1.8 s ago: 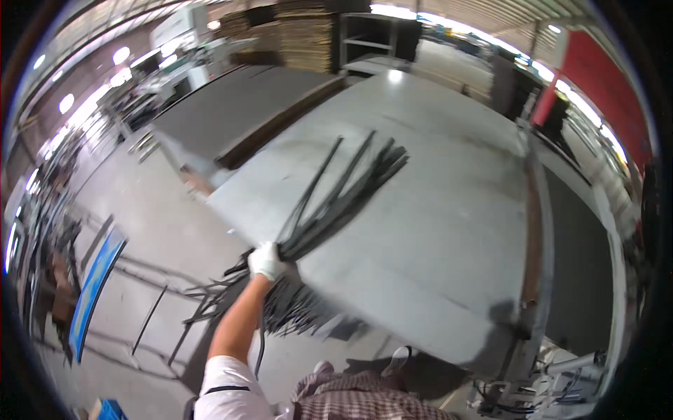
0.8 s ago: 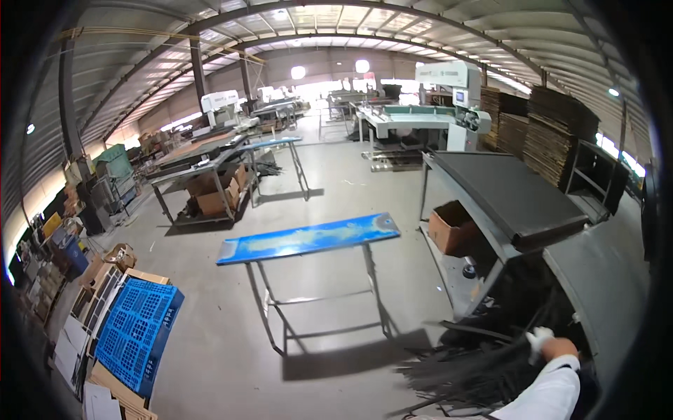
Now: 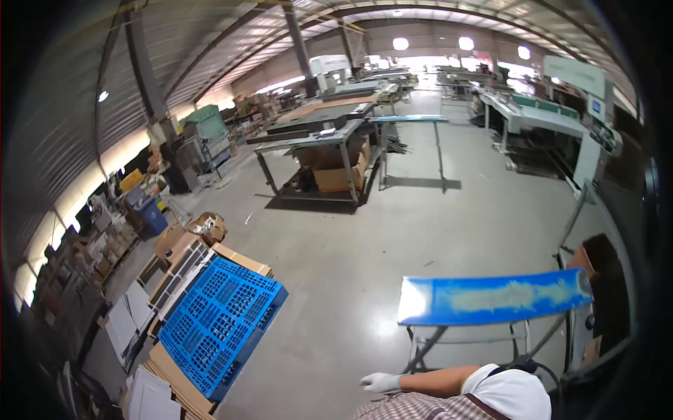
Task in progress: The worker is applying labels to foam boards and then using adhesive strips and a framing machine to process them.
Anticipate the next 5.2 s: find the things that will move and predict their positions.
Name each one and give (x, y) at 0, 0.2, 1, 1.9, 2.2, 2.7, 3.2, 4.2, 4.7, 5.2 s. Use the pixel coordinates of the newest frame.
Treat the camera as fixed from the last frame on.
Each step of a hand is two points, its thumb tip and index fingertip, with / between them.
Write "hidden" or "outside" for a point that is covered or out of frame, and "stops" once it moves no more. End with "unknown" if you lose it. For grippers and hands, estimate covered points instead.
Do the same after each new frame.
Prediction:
black tape roll: hidden hidden hidden (371, 111) (371, 111) (374, 109) (398, 112) (369, 108) (369, 111) (382, 104)
labelled stack of long dark foam strips: hidden hidden hidden (342, 118) (342, 118) (342, 118) (342, 118) (346, 120) (363, 114) (366, 116)
left hand: outside outside (326, 241)/(324, 244) (377, 153)/(377, 155) (381, 148)/(381, 151) (377, 122)/(368, 118) (390, 116)/(389, 115) (371, 122)/(373, 129) (386, 116)/(388, 118) (385, 111)/(384, 111)
right hand: (368, 390)/(365, 385) (340, 364)/(335, 362) (373, 221)/(374, 225) (386, 127)/(384, 127) (377, 116)/(374, 114) (379, 113)/(377, 112) (399, 117)/(398, 119) (370, 112)/(368, 111) (369, 115)/(367, 114) (387, 105)/(382, 108)

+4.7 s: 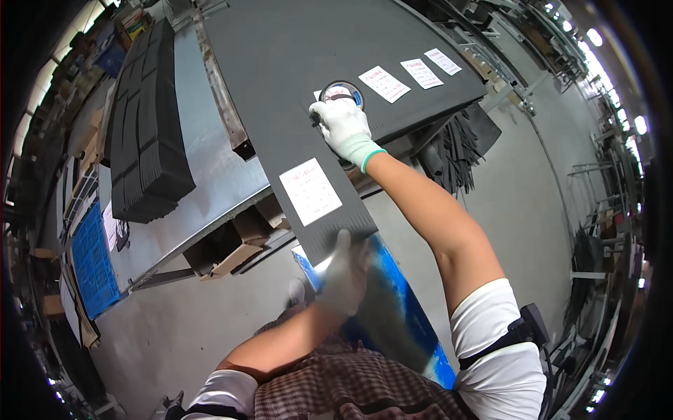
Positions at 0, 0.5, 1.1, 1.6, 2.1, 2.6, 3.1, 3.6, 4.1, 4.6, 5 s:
black tape roll: (342, 99) (328, 221) (321, 208) (315, 199) (367, 184) (375, 198) (356, 197) (336, 196) (314, 196) (371, 201) (360, 164)
labelled stack of long dark foam strips: (271, 121) (279, 136) (279, 136) (279, 136) (279, 136) (304, 181) (292, 170) (292, 170) (292, 170) (323, 226) (313, 232)
left hand: (336, 233)/(353, 231) (315, 256)/(310, 252) (319, 232)/(325, 215) (328, 220)/(321, 204) (300, 199)/(290, 185) (301, 230)/(287, 240) (287, 229)/(291, 238) (295, 235)/(309, 232) (334, 213)/(321, 187) (302, 232)/(296, 241) (298, 223)/(288, 218)
right hand: (324, 121)/(315, 111) (341, 259)/(310, 232) (338, 191)/(331, 184) (319, 207)/(310, 182) (362, 188)/(362, 191) (379, 210)/(372, 199) (368, 186)/(363, 180) (312, 229)/(314, 204) (338, 195)/(331, 179) (378, 211)/(369, 210) (359, 207)/(341, 188)

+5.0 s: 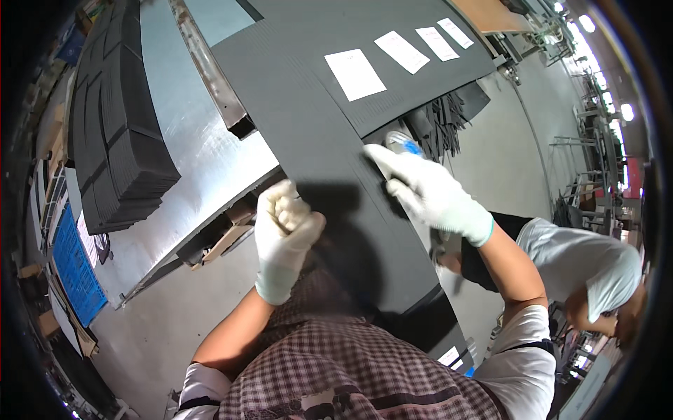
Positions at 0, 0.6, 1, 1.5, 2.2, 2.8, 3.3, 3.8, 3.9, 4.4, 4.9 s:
black tape roll: (403, 148) (380, 164) (366, 175) (348, 188) (391, 164) (387, 178) (399, 158) (377, 177) (373, 181) (351, 200) hidden
labelled stack of long dark foam strips: (363, 236) (363, 236) (363, 236) (363, 236) (398, 279) (404, 290) (404, 299) stops
left hand: (324, 215)/(309, 208) (309, 205)/(316, 202) (300, 217)/(314, 209) (357, 207)/(339, 177) (319, 206)/(307, 193) (330, 220)/(304, 203) (300, 252)/(300, 250) (323, 219)/(327, 207) (319, 220)/(324, 214) (354, 213)/(344, 197) (333, 190)/(311, 147)
right hand: (393, 194)/(373, 172) (377, 177)/(360, 166) (330, 215)/(333, 188) (374, 189)/(364, 164) (370, 199)/(380, 179) (367, 210)/(374, 175) (399, 185)/(385, 165) (373, 184)/(372, 174) (346, 212)/(353, 190) (344, 220)/(327, 157) (379, 169)/(384, 170)

